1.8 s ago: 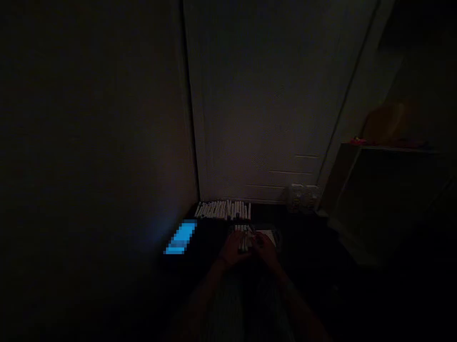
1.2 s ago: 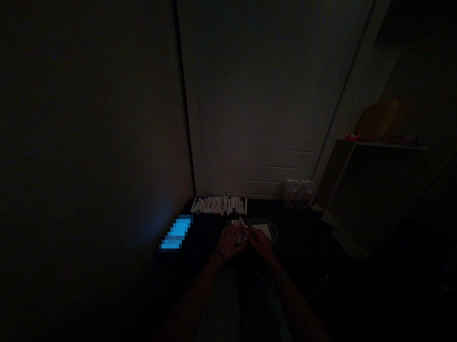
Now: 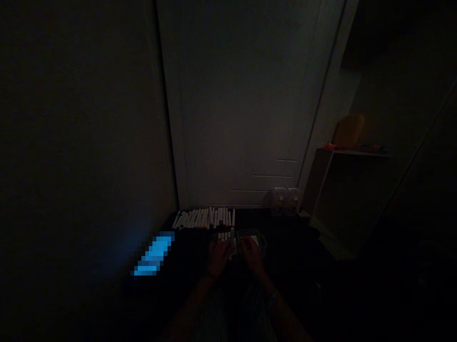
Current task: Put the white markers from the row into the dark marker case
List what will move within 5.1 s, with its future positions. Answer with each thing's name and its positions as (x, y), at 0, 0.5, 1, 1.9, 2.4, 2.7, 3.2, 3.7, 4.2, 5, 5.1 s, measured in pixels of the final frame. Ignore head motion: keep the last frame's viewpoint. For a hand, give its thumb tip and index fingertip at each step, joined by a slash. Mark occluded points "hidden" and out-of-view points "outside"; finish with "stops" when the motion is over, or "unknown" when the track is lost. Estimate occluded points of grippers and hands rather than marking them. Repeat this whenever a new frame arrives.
white marker: (233, 239) (240, 239) (246, 238) (246, 237) (244, 239) (242, 240) (242, 242) (239, 242) (247, 238) (245, 239) (250, 238)
left hand: (232, 248)/(234, 245) (236, 251)/(238, 248) (233, 249)/(235, 245) (221, 248)/(226, 239) (225, 248)/(230, 240) (227, 249)/(232, 243) (227, 250)/(232, 243) (228, 249)/(232, 242) (232, 250)/(235, 238) (237, 255)/(237, 252) (239, 256)/(237, 253)

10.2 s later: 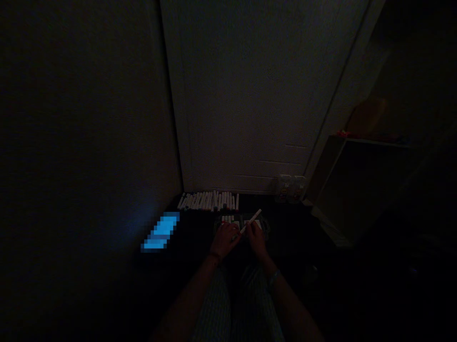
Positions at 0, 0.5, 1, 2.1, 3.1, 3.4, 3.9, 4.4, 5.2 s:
left hand: (240, 236)/(241, 235) (240, 235)/(241, 235) (239, 235)/(240, 235) (235, 232)/(236, 224) (224, 224)/(225, 219) (225, 223)/(226, 220) (224, 223)/(227, 220) (235, 230)/(236, 222) (235, 231)/(236, 224)

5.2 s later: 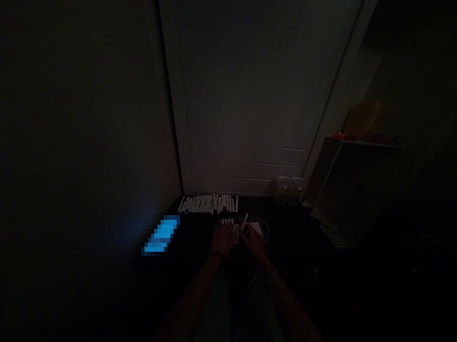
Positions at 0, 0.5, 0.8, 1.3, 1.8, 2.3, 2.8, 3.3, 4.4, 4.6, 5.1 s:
left hand: (235, 233)/(235, 226) (229, 229)/(227, 218) (226, 229)/(227, 220) (230, 230)/(232, 226) (228, 229)/(229, 228) (227, 229)/(228, 229) (227, 230)/(228, 230) (234, 234)/(236, 228) (232, 236)/(235, 230) stops

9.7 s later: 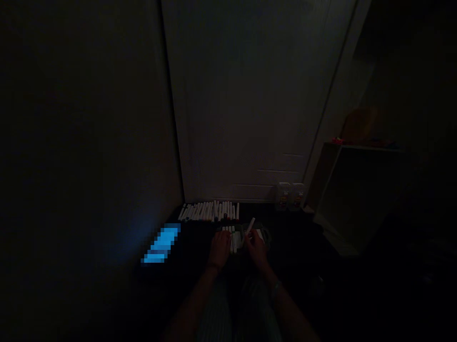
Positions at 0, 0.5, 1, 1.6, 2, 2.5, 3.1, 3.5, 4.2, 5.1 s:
white marker: (248, 230) (246, 230) (242, 231) (240, 231) (239, 233) (238, 231) (240, 230) (241, 230) (237, 236) (241, 234)
right hand: (247, 236)/(247, 233) (246, 237)/(246, 230) (242, 242)/(244, 230) (241, 243)/(241, 235) (241, 243)/(241, 237) (240, 243)/(241, 241) (241, 241)/(242, 242) (244, 238)/(244, 231) (243, 239)/(240, 235) (253, 233)/(250, 232)

